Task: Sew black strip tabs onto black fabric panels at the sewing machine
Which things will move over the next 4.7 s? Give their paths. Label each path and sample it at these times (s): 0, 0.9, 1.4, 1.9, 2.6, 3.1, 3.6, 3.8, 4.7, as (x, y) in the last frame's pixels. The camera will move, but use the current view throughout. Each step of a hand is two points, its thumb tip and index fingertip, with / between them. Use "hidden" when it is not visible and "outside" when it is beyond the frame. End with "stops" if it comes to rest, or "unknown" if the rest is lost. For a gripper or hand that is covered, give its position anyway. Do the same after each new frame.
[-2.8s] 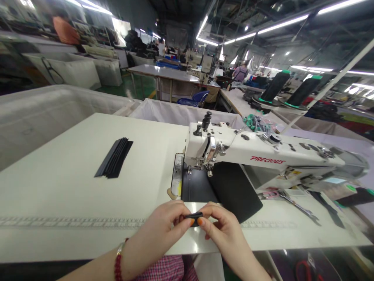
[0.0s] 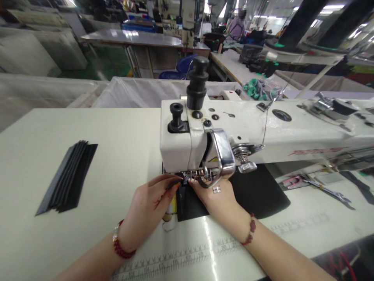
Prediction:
black fabric panel: (243, 191) (243, 190) (244, 191) (245, 190) (245, 190) (237, 190) (241, 182) stops
left hand: (175, 186)/(180, 187) (177, 208)/(188, 196) (177, 207)/(188, 196) (188, 217)/(187, 194) (187, 215)/(187, 192) (189, 209)/(188, 184) (183, 207)/(184, 185) (178, 210)/(183, 194) (176, 206)/(182, 195)
right hand: (195, 182)/(193, 180) (194, 179)/(192, 181) (197, 179)/(192, 178) (198, 181)/(193, 182) (198, 180)/(194, 182) (197, 176)/(192, 179) (196, 176)/(197, 179) (199, 184)/(202, 179) (199, 183)/(203, 182)

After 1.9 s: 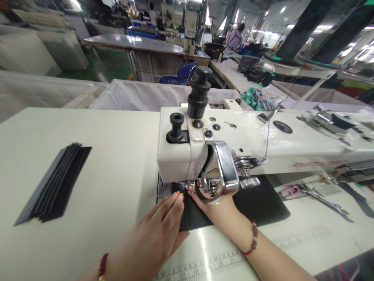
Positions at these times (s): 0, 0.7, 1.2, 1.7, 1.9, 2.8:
black fabric panel: (244, 201) (243, 201) (236, 201) (239, 191) stops
left hand: (184, 229)/(184, 203) (182, 226)/(183, 201) (185, 220)/(184, 192) (179, 217)/(181, 194) (173, 221)/(179, 203) (171, 216)/(178, 204)
right hand: (196, 190)/(190, 190) (196, 189)/(191, 190) (194, 184)/(189, 187) (194, 184)/(194, 186) (197, 192)/(199, 187) (196, 191)/(201, 190)

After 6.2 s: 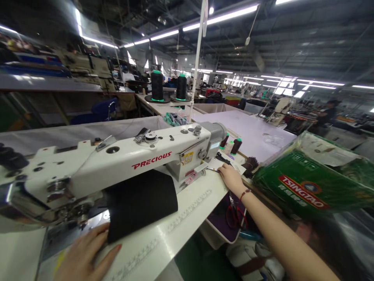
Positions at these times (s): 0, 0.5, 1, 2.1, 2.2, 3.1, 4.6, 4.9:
black fabric panel: hidden (121, 222) (109, 250) (121, 218) (125, 216) (128, 241) (129, 234) (129, 231)
right hand: (218, 173)/(220, 171) (169, 224)/(155, 202) (169, 203)/(160, 205) (95, 274)/(61, 262) (91, 275)/(62, 258) (88, 271)/(79, 249) (105, 252)/(85, 243) (105, 252)/(85, 243)

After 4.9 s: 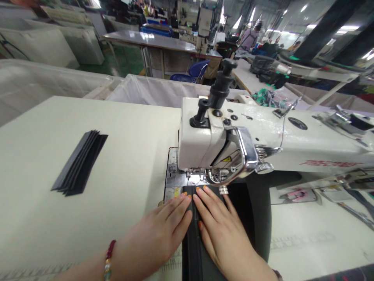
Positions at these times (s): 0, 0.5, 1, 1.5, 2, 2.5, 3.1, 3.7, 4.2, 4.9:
black fabric panel: (237, 222) (235, 220) (227, 225) (227, 223) (224, 220) (225, 212) (226, 210) (224, 211) (223, 208) (217, 198)
long black fabric strip: (191, 233) (191, 226) (190, 223) (189, 222) (189, 225) (187, 218) (187, 215) (187, 214) (187, 211) (188, 199)
left hand: (180, 224)/(192, 213) (174, 218)/(191, 207) (172, 207)/(188, 198) (174, 205)/(187, 196) (175, 203)/(186, 195) (180, 265)/(188, 229) (182, 262)/(187, 232) (185, 265)/(187, 232) (186, 253)/(187, 224) (182, 222)/(186, 200)
right hand: (208, 221)/(194, 198) (204, 213)/(191, 191) (201, 205)/(191, 184) (200, 204)/(190, 183) (200, 201)/(191, 181) (202, 229)/(192, 203) (202, 228)/(192, 203) (204, 226)/(198, 195) (203, 219)/(198, 190) (199, 198)/(200, 181)

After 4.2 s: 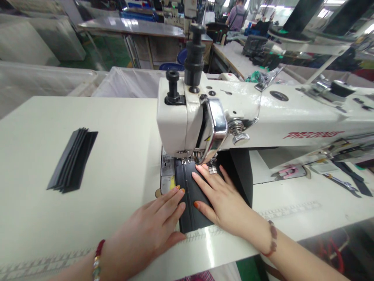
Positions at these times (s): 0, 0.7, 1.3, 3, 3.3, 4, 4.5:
black fabric panel: (217, 189) (212, 181) (208, 184) (212, 173) stops
long black fabric strip: (183, 195) (184, 184) (184, 184) hidden (182, 181) stops
short black strip tab: hidden hidden hidden outside (307, 268) outside (193, 265)
left hand: (184, 231)/(185, 206) (179, 205)/(182, 186) (178, 203)/(181, 184) unknown
right hand: (200, 201)/(194, 176) (195, 183)/(195, 168) (195, 180)/(195, 166) outside (337, 261)/(341, 279) outside (201, 280)/(201, 271)

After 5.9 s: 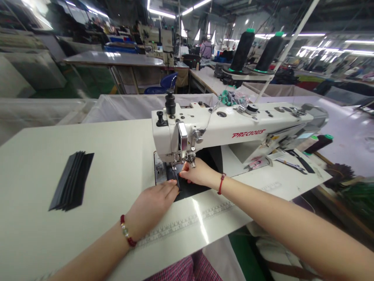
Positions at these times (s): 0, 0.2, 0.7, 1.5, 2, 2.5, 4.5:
black fabric panel: (199, 176) (199, 173) (197, 175) (195, 181) stops
short black strip tab: (181, 168) (180, 170) (175, 171) (173, 169) (172, 171) (173, 170) hidden
left hand: (168, 194)/(177, 190) (168, 196)/(178, 191) (170, 182)/(175, 176) (165, 173)/(171, 171) (166, 172)/(171, 171) (170, 187)/(177, 180) (178, 193)/(177, 179)

